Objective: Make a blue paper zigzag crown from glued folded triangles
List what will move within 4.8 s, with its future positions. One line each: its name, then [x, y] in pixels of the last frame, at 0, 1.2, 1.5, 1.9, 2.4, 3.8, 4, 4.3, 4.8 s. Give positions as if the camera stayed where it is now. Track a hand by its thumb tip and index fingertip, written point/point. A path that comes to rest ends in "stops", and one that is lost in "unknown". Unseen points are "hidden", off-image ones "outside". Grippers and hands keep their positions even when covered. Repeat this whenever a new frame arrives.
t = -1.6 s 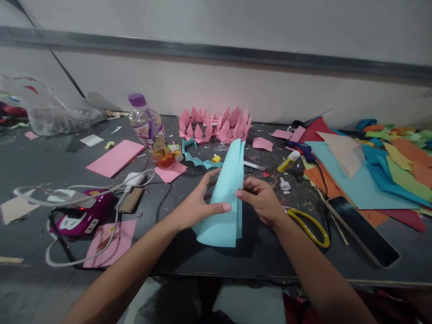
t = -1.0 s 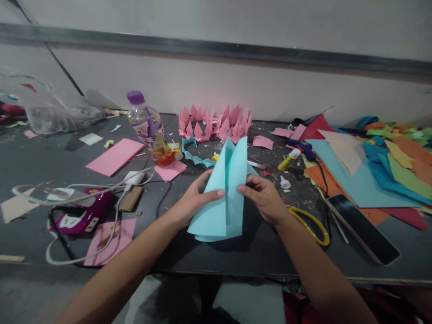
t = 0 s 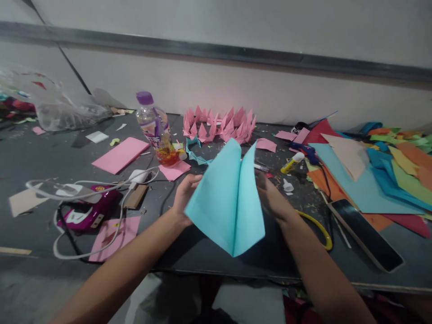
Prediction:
light blue paper sheet: [231, 198] [227, 189] [221, 205] [222, 208] stops
left hand: [205, 177]/[225, 174] [214, 182]/[215, 178] [205, 192]/[213, 189] [192, 202]/[214, 197] [233, 234]/[234, 216] [235, 232]/[239, 222] [235, 232]/[239, 222] [235, 231]/[239, 222] [236, 223]/[237, 202]
right hand: [242, 183]/[241, 168] [247, 185]/[245, 183] [247, 194]/[237, 191] [243, 210]/[236, 194] [241, 219]/[238, 195] [246, 225]/[237, 201] unknown

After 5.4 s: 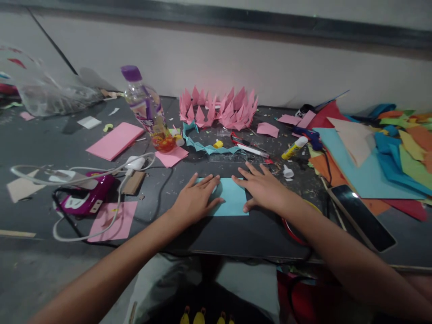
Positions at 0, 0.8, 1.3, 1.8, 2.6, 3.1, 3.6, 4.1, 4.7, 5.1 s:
clear plastic ruler: [228, 158] [228, 158] [228, 158] [228, 158] [228, 158] [228, 157] [236, 187] [238, 198] [232, 196] [231, 196]
white marker with red end: [252, 150] [252, 150] [252, 150] [252, 150] [252, 150] [252, 150] [248, 150] [256, 156] [222, 208] [242, 203]
left hand: [223, 201]/[220, 181] [207, 202]/[200, 182] [203, 202]/[198, 179] [205, 204]/[201, 182] [215, 171]/[216, 167] [216, 160]/[219, 160] [208, 185]/[213, 181] [218, 213]/[216, 192] [214, 204]/[216, 190] [214, 205]/[221, 199]
right hand: [245, 214]/[229, 180] [243, 209]/[239, 180] [243, 216]/[242, 179] [253, 184]/[248, 180] [293, 168]/[289, 169] [261, 152]/[259, 153] [256, 155]/[256, 152] [256, 157]/[257, 154] [229, 212]/[225, 209] [242, 206]/[237, 200]

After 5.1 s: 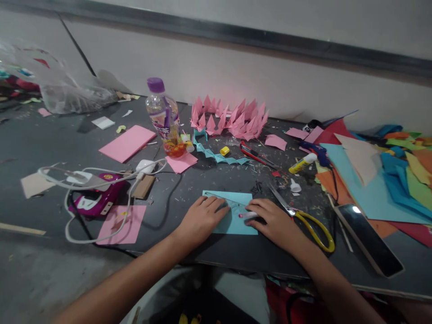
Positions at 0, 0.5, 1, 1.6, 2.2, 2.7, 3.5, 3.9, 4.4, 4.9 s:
white marker with red end: [250, 215] [249, 209] [251, 206] [251, 207] [251, 206] [269, 182] [266, 157] [263, 161] [268, 172] [264, 174]
small translucent marker cap: hidden hidden hidden hidden hidden hidden [275, 144] [274, 152] [275, 159] hidden
left hand: [222, 215]/[228, 209] [224, 218]/[230, 207] [221, 218]/[233, 207] [220, 218]/[232, 207] [220, 218]/[232, 207] [232, 217]/[236, 205] stops
right hand: [249, 218]/[244, 211] [251, 208]/[242, 201] [254, 207]/[244, 202] [254, 209]/[244, 202] [253, 208]/[242, 202] [266, 189]/[259, 184] [267, 158]/[263, 167] [266, 161]/[257, 163] [272, 157]/[267, 167] [260, 165]/[265, 158]

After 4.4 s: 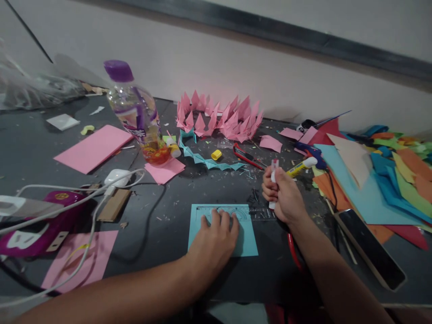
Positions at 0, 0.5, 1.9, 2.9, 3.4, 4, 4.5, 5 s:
white marker with red end: [273, 187] [267, 187] [257, 195] [259, 195] [257, 198] [228, 196] [217, 195] [219, 197]
small translucent marker cap: [275, 165] hidden [258, 172] stops
right hand: [275, 167]/[268, 176] [260, 174]/[264, 164] [242, 194]/[243, 203] [242, 195]/[243, 204] [240, 197]/[241, 206] [212, 200]/[216, 207] [200, 200]/[201, 206] [204, 200]/[205, 207]

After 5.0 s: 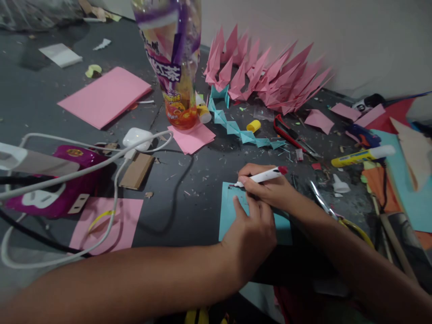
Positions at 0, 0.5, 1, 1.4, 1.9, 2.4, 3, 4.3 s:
white marker with red end: [261, 177] [295, 178] [304, 181] [306, 181] [305, 183] [300, 183] [300, 187] [304, 187]
right hand: [240, 179]/[239, 186] [271, 180]/[269, 187] [281, 181]/[278, 188] [281, 180]/[278, 187] [279, 180]/[276, 188] stops

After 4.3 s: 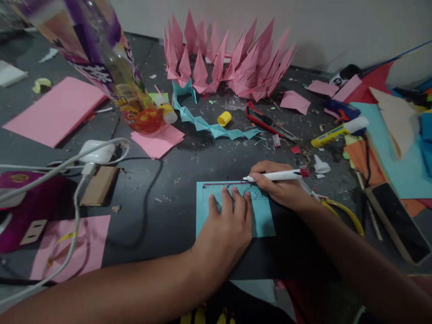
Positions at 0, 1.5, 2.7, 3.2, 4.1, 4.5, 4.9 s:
light blue paper sheet: [234, 209] [226, 215] [234, 217] stops
clear plastic ruler: [246, 193] [243, 194] [245, 214] stops
white marker with red end: [277, 176] [302, 211] [297, 225] [305, 227] [302, 225] stops
left hand: [243, 214]/[247, 194] [234, 254]/[232, 227] [237, 241]/[246, 224] [254, 254]/[253, 234] [255, 250]/[253, 226] stops
right hand: [250, 175]/[249, 183] [278, 208]/[283, 201] [277, 223]/[279, 218] [282, 222]/[285, 220] [280, 221]/[282, 219] stops

